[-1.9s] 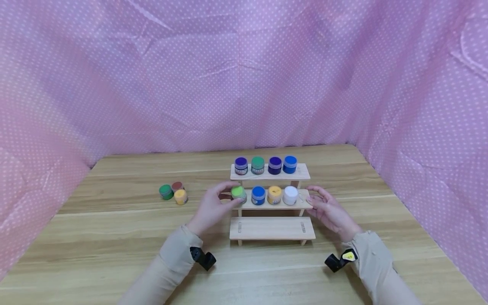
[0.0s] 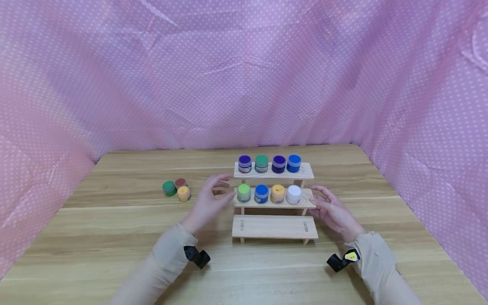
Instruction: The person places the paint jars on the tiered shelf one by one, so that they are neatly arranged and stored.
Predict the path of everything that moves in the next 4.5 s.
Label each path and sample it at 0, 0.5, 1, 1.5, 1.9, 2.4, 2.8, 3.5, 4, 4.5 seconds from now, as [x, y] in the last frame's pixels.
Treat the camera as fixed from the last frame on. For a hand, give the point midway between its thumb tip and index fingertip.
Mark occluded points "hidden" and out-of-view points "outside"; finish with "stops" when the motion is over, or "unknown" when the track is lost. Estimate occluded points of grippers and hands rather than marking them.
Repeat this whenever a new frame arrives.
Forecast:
left hand: [232, 186] [219, 183] [205, 183] [195, 184] [186, 184] [182, 186] [183, 189] [184, 191] stops

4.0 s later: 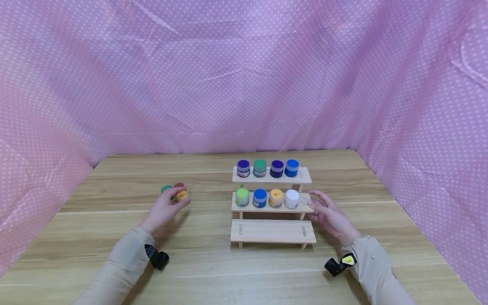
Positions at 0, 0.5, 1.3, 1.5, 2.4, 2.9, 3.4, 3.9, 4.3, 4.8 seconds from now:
yellow paint jar: [182, 197] [185, 199] [193, 202] [196, 202] [200, 197] [201, 198] [206, 198] [211, 200] [220, 200] [242, 207]
left hand: [183, 195] [184, 196] [193, 201] [195, 201] [198, 195] [200, 196] [205, 196] [209, 199] [218, 200] [243, 206]

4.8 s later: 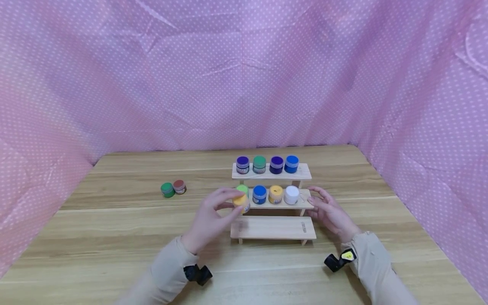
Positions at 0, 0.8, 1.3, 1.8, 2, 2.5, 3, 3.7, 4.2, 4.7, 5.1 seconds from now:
yellow paint jar: [241, 204] [282, 222] [292, 228] [295, 228] stops
left hand: [242, 204] [286, 223] [296, 229] [298, 230] [298, 229] [299, 228] [301, 227] [291, 218] [277, 219] [256, 225] [239, 221]

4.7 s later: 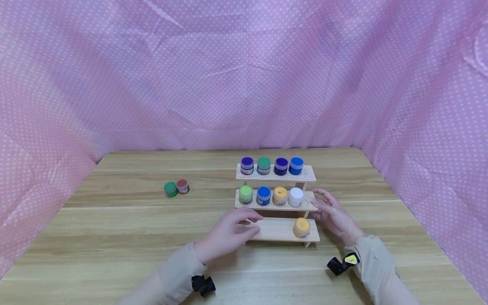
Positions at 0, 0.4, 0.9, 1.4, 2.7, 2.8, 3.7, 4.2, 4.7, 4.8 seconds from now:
left hand: [260, 226] [243, 222] [209, 205] [172, 192] [157, 180] [159, 180] [169, 184] [169, 188] [166, 186] [164, 186]

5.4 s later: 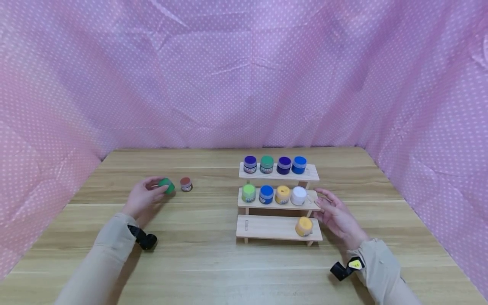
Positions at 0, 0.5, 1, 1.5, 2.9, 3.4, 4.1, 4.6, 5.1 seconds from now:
dark green paint jar: [167, 186] [167, 187] [173, 188] [178, 188] [217, 198] [249, 211] [275, 221] [285, 225] [286, 226]
left hand: [162, 184] [162, 185] [168, 186] [174, 187] [216, 196] [249, 210] [278, 221] [289, 228] [290, 229]

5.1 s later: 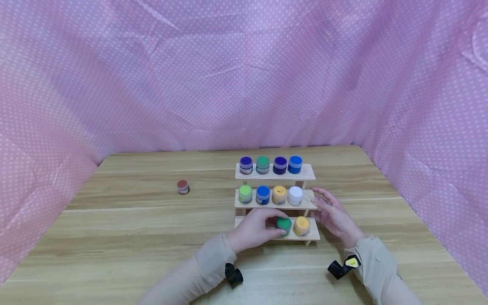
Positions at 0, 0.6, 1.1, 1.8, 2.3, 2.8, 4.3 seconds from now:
left hand: [287, 229] [287, 228] [284, 226] [269, 222] [250, 213] [226, 204] [175, 181]

